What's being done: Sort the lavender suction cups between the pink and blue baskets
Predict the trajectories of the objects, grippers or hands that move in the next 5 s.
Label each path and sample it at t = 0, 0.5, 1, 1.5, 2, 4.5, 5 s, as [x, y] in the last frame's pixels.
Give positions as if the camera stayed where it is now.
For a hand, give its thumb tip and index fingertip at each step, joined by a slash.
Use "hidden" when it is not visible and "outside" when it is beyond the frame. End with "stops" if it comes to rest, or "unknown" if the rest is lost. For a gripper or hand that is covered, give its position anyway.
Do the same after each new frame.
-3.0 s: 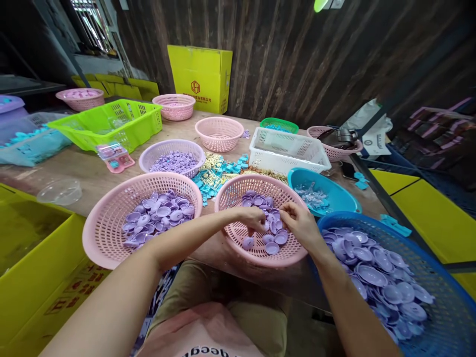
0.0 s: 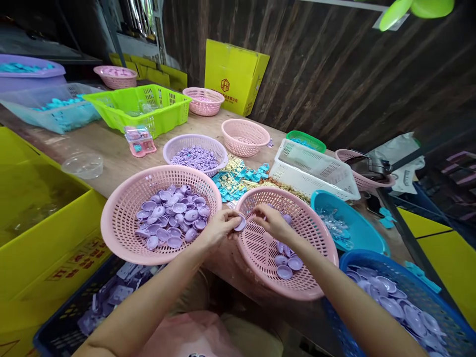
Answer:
lavender suction cup: [239, 223] [240, 232] [248, 236] [251, 240] [252, 239] hidden hidden
lavender suction cup: hidden hidden hidden hidden hidden [281, 266] [367, 267]
left hand: [249, 219]/[246, 221] [243, 225]/[241, 231] [251, 230]/[260, 225] [256, 234]/[257, 240] [251, 232]/[254, 237] [276, 263]/[281, 268] [362, 270]/[359, 273]
right hand: [253, 221]/[250, 217] [255, 224]/[250, 226] [258, 225]/[252, 225] [261, 233]/[258, 231] [262, 237]/[260, 240] [337, 246]/[324, 243] [419, 244]/[415, 235]

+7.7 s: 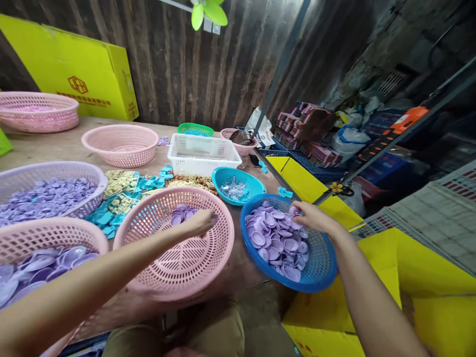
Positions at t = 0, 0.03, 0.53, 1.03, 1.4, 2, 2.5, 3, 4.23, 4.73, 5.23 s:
lavender suction cup: [213, 216] [224, 214] hidden hidden hidden hidden hidden hidden hidden hidden hidden
lavender suction cup: hidden hidden hidden hidden hidden hidden hidden [168, 213] [148, 263] [147, 267] [145, 269]
left hand: [222, 218]/[224, 220] [222, 218]/[224, 220] [203, 213]/[205, 203] [159, 262]/[175, 258] [180, 233]/[187, 230] [173, 198]/[177, 202] [74, 188]/[76, 180] [169, 208]/[171, 210] [151, 260]/[160, 260] [150, 265]/[156, 265] [149, 263]/[148, 260]
right hand: [293, 217]/[287, 213] [296, 216]/[289, 213] [247, 204]/[241, 199] [209, 232]/[201, 236] [200, 216]/[194, 217] [173, 201]/[174, 201] [189, 234]/[177, 234] [164, 207]/[166, 209] [154, 245]/[160, 244] [161, 249]/[162, 252] [161, 258]/[168, 259]

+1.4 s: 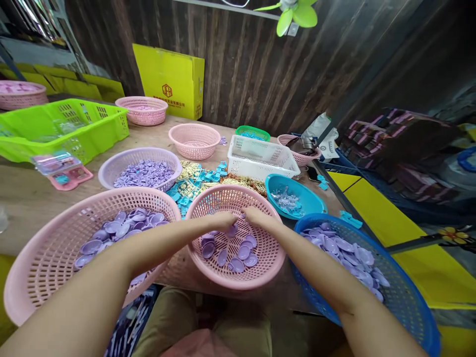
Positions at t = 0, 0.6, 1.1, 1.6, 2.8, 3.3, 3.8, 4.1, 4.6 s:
lavender suction cup: hidden hidden hidden [227, 206] [213, 245] [212, 248] stops
left hand: [228, 227]/[234, 226] [231, 194]/[234, 199] [165, 169]/[167, 162] [228, 202]/[229, 204] [222, 244]/[223, 247] [220, 248]/[219, 249] [213, 245]/[212, 242] [211, 249]/[217, 247] [206, 250]/[213, 249]
right hand: [247, 217]/[240, 216] [230, 196]/[230, 197] [235, 231]/[223, 227] [225, 200]/[225, 202] [220, 231]/[221, 232] [224, 237]/[221, 239] [224, 245]/[227, 248] [215, 248]/[216, 253] [211, 250]/[212, 259]

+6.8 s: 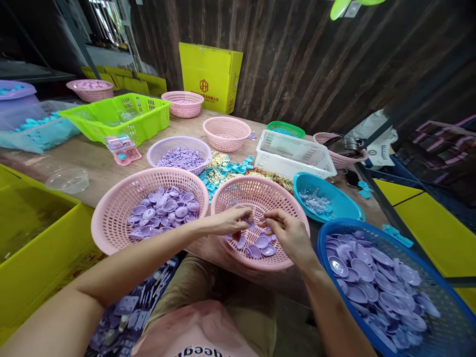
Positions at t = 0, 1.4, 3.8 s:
left hand: [248, 226]/[250, 225] [239, 221]/[242, 226] unknown
right hand: [264, 217]/[263, 217] [245, 220]/[245, 225] [250, 208]/[259, 210]

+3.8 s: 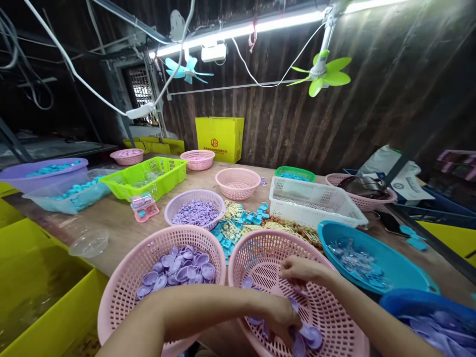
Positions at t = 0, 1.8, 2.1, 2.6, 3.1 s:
right hand: [273, 272]/[285, 275] [303, 310]/[291, 301] [297, 318]/[289, 322] outside outside

